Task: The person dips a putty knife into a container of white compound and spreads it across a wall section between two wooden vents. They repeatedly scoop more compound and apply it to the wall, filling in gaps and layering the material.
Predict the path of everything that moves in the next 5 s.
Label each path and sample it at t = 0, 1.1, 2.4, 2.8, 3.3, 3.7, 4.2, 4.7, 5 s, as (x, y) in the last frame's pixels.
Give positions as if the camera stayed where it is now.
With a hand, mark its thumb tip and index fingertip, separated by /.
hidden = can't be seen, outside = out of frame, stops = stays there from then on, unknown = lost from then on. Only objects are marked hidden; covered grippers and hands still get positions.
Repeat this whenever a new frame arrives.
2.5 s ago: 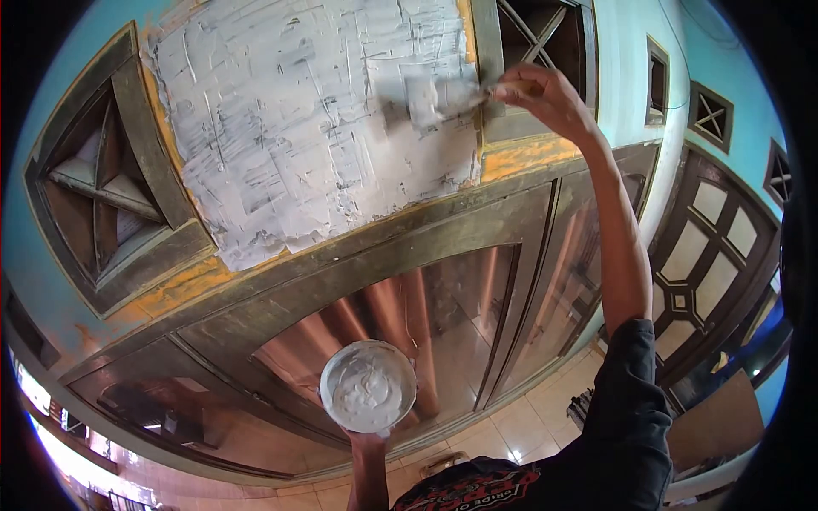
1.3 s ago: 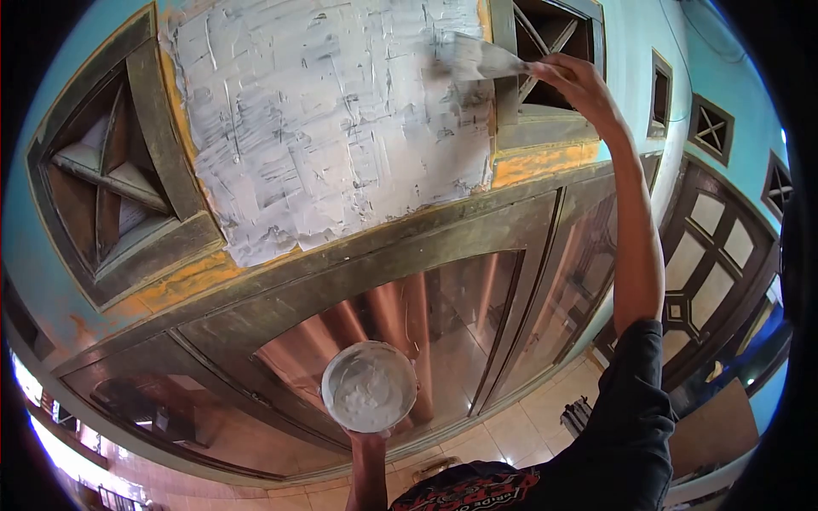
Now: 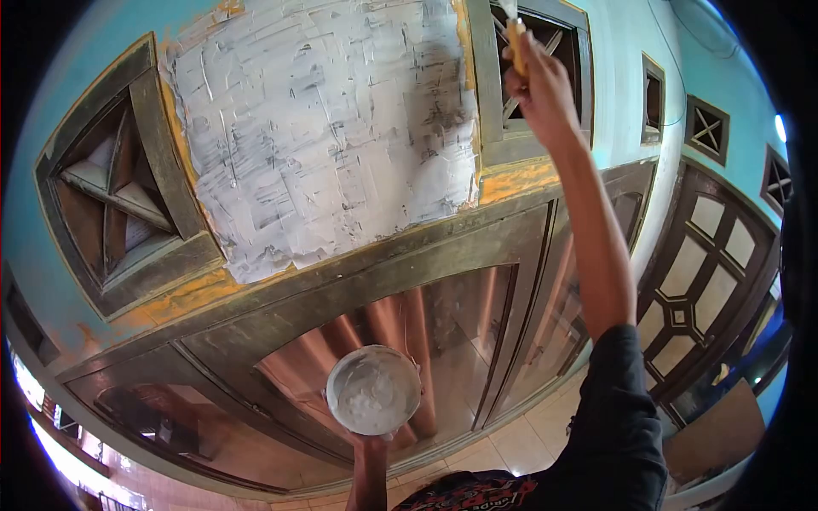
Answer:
putty knife with yellow handle: (511, 13) (422, 26) (459, 154) (428, 59) (418, 101) (425, 210) (409, 212) (364, 189) (390, 279)
round container of white compound: hidden (371, 398) (365, 403) (376, 397) (374, 403) (368, 407) (368, 410) (364, 407) (353, 410)
right hand: (526, 37)/(502, 45) (437, 50)/(424, 87) (475, 166)/(463, 198) (446, 81)/(432, 113) (433, 128)/(427, 163) (439, 223)/(428, 245) (420, 235)/(418, 256) (378, 219)/(376, 244) (398, 295)/(394, 309)

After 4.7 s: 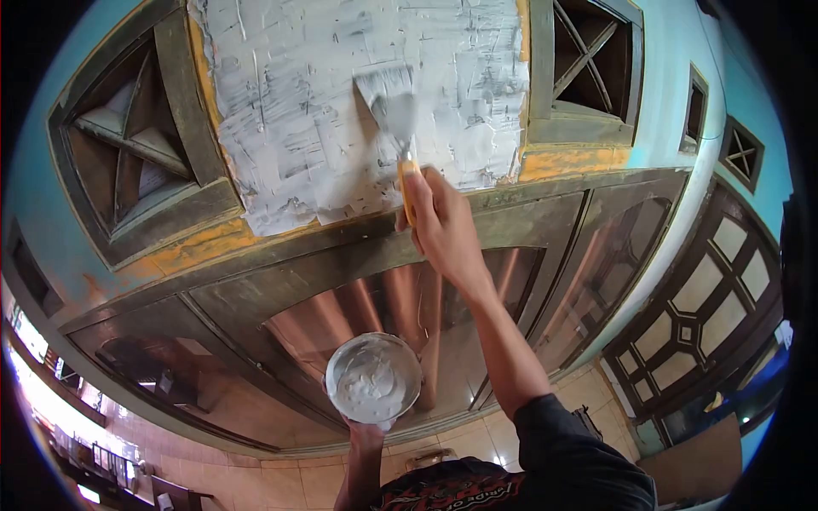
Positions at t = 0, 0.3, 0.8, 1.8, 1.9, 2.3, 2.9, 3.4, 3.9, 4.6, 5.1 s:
putty knife with yellow handle: (404, 147) (419, 246) (406, 256) (368, 256) (373, 279) (406, 256) (418, 271) (263, 63) (332, 244) (323, 211) (345, 239)
round container of white compound: (373, 378) (362, 379) (359, 383) (357, 388) (356, 389) (355, 389) (357, 387) (359, 385) (343, 394) (338, 398) (331, 396)
left hand: (326, 401)/(351, 361) (312, 381)/(350, 352) (308, 391)/(339, 360) (312, 401)/(335, 369) (310, 399)/(335, 369) (307, 395)/(339, 367) (310, 389)/(346, 362) (311, 397)/(335, 368) (309, 413)/(306, 379) (348, 420)/(301, 393) (298, 419)/(306, 379)
right hand: (417, 180)/(410, 207) (427, 264)/(420, 279) (413, 274)/(408, 289) (374, 275)/(373, 290) (380, 296)/(377, 312) (411, 276)/(404, 288) (426, 289)/(420, 300) (272, 95)/(290, 130) (337, 266)/(349, 278) (331, 238)/(342, 255) (353, 260)/(361, 270)

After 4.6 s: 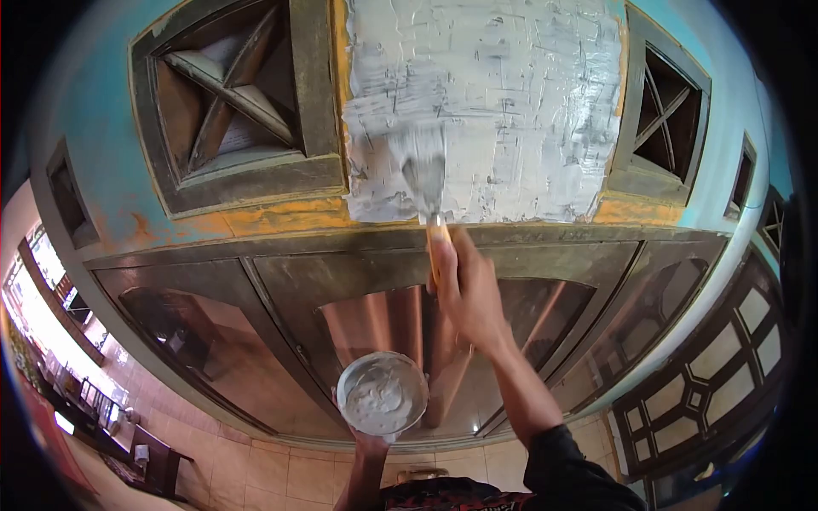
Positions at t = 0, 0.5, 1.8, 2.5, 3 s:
putty knife with yellow handle: (433, 211) (444, 241) (423, 131) (481, 137) (477, 154)
left hand: (388, 417)/(345, 383) (339, 408)/(354, 370) (336, 388)/(368, 362) (334, 396)/(358, 368) (349, 407)/(342, 378)
right hand: (439, 237)/(439, 256) (451, 262)/(450, 274) (427, 147)/(427, 176) (486, 156)/(475, 187) (485, 169)/(476, 196)

